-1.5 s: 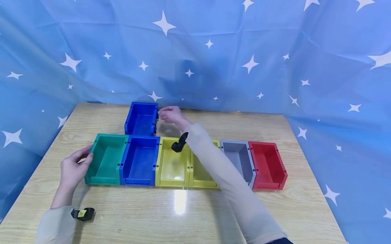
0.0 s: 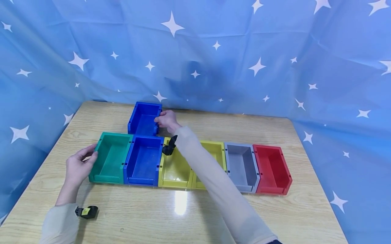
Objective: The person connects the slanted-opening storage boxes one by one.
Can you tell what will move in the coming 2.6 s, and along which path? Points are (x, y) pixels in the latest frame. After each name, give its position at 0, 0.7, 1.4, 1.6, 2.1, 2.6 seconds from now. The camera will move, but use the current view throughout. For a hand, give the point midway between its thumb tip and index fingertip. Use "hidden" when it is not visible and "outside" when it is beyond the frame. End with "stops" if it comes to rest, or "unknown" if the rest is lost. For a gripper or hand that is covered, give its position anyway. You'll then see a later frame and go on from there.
blue storage box: (145, 119) (150, 118) (164, 111) (171, 112) (187, 115) (206, 124)
left hand: (100, 149) (100, 149) (100, 149) (100, 149) (98, 149) (89, 149)
right hand: (162, 118) (167, 112) (183, 105) (189, 105) (207, 109) (226, 119)

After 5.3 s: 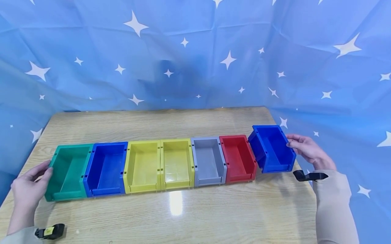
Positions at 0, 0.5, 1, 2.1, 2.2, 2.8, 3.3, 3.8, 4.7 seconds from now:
blue storage box: (272, 149) (272, 151) (271, 151) (273, 151) (273, 152) (272, 153) (271, 153) (267, 155) hidden
right hand: (292, 142) (290, 143) (289, 139) (246, 136) (245, 137) (242, 142) (241, 143) (239, 145) unknown

